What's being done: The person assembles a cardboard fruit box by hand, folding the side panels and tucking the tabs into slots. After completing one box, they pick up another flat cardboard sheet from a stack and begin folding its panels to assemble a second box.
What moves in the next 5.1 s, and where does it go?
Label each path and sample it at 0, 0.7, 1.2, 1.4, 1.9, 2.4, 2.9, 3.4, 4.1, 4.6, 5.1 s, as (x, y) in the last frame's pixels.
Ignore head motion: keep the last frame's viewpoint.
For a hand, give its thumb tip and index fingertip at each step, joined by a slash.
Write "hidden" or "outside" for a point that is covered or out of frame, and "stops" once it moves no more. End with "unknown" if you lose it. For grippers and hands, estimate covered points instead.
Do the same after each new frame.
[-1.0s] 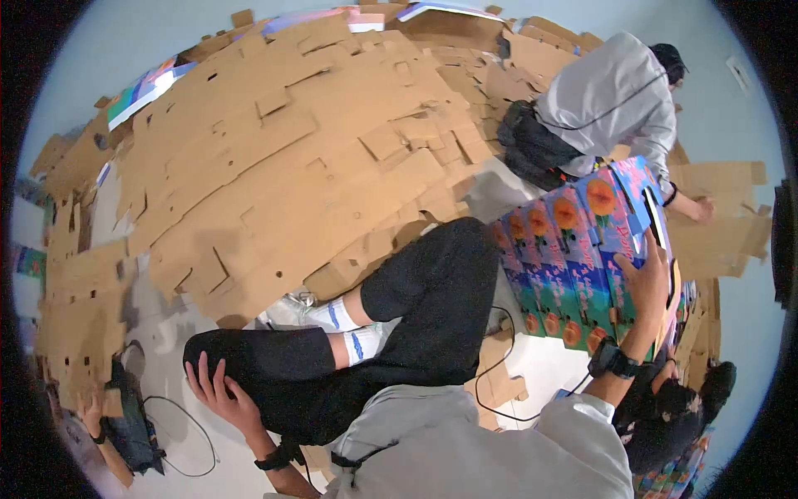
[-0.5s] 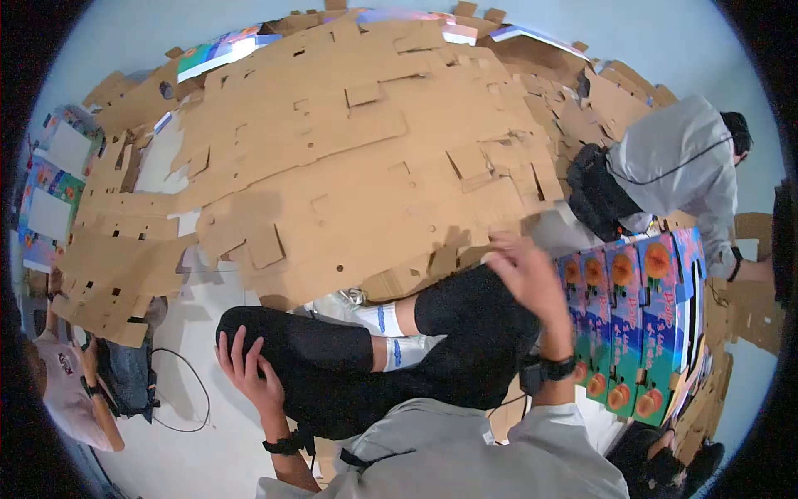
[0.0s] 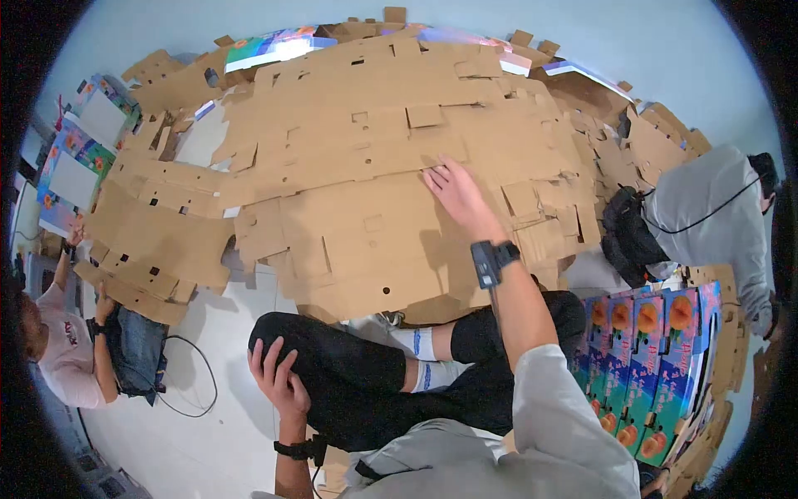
flat die-cut cardboard sheet: (368, 110) (352, 81) (403, 183) (403, 183) (391, 180) (408, 184) (405, 245) (416, 257) (477, 381) stops
cardboard fruit box blank with printed panels: (156, 237) (156, 237) (156, 237) (156, 237) (156, 237) (156, 237) (156, 237) (156, 237) (386, 147) (378, 219) (334, 252)
left hand: (287, 373)/(294, 355) (289, 371)/(293, 357) (291, 371)/(295, 356) (291, 371)/(296, 357) (292, 371)/(296, 356) (293, 370)/(296, 355) (294, 371)/(296, 357) (294, 371)/(294, 357) (266, 371)/(254, 362) (274, 407)/(288, 377) (286, 398)/(283, 379)
right hand: (443, 158)/(435, 157) (603, 117)/(589, 104) (377, 480)/(354, 470) (413, 389)/(398, 381) (499, 218)/(510, 220) (511, 227)/(512, 238) (487, 250)/(487, 253) (511, 257)/(510, 249) (518, 250)/(514, 246) (400, 447)/(391, 424) (468, 370)/(448, 378)

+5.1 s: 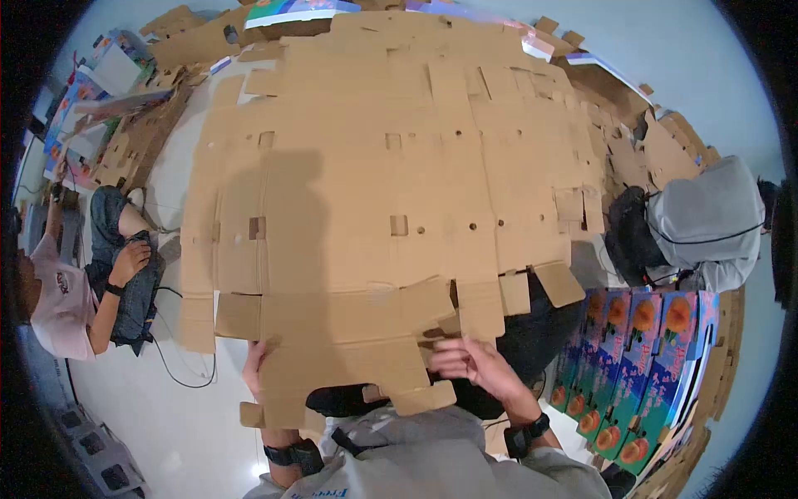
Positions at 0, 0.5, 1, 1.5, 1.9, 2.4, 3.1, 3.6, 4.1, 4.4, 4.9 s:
cardboard fruit box blank with printed panels: (334, 206) (355, 196) (412, 220) (437, 212) (438, 207) (434, 205) (417, 209) (414, 209) (405, 219) stops
left hand: (266, 348)/(266, 328) (293, 330)/(277, 309) (291, 345)/(290, 333) (365, 329)/(357, 296) (370, 323)/(362, 287) (367, 317)/(360, 287) (371, 315)/(376, 290) (244, 325)/(241, 318) (285, 335)/(281, 331) (263, 339)/(251, 310) (300, 285)/(285, 288)
right hand: (458, 340)/(435, 346) (453, 294)/(446, 293) (494, 367)/(510, 334) (576, 346)/(570, 324) (578, 337)/(569, 303) (566, 323)/(565, 300) (488, 311)/(481, 296) (465, 295)/(474, 244) (474, 283)/(502, 241) (480, 294)/(504, 251) (487, 300)/(506, 251)

